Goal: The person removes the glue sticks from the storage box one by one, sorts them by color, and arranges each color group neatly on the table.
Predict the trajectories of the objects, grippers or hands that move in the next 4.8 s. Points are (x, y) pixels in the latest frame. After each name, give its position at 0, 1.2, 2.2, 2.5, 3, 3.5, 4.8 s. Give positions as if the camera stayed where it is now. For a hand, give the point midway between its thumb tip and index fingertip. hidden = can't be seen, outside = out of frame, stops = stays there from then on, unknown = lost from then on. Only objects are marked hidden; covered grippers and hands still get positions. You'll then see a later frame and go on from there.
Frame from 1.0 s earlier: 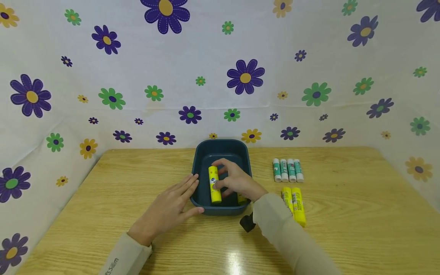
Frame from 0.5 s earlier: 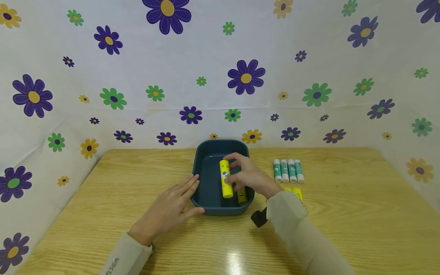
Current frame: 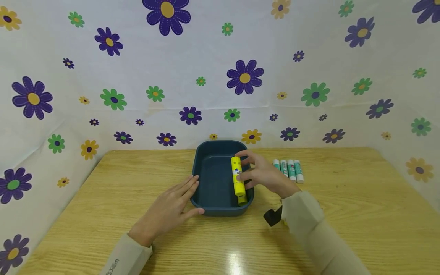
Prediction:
yellow glue stick: (238, 176) (281, 179) (314, 195) (314, 201) (311, 208) stops
right hand: (237, 165) (278, 169) (310, 183) (310, 188) (306, 195) (305, 195) (283, 153)

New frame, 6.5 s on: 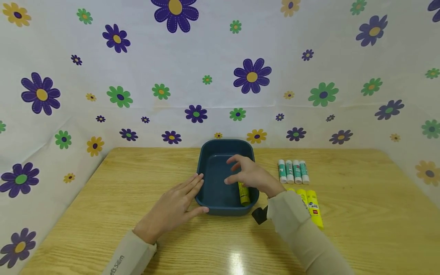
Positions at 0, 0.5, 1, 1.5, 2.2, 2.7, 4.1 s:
yellow glue stick: (244, 190) (232, 190) (213, 190) (206, 190) (212, 188) (227, 177) (273, 172)
right hand: (227, 170) (228, 168) (220, 176) (210, 180) (211, 180) (227, 168) (271, 163)

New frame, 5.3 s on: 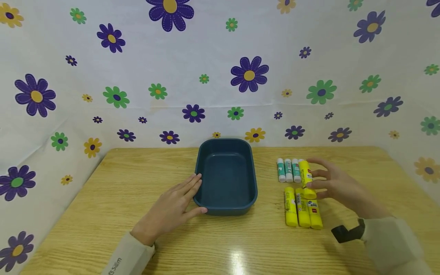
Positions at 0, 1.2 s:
yellow glue stick: (307, 180) (329, 199)
right hand: (304, 170) (324, 188)

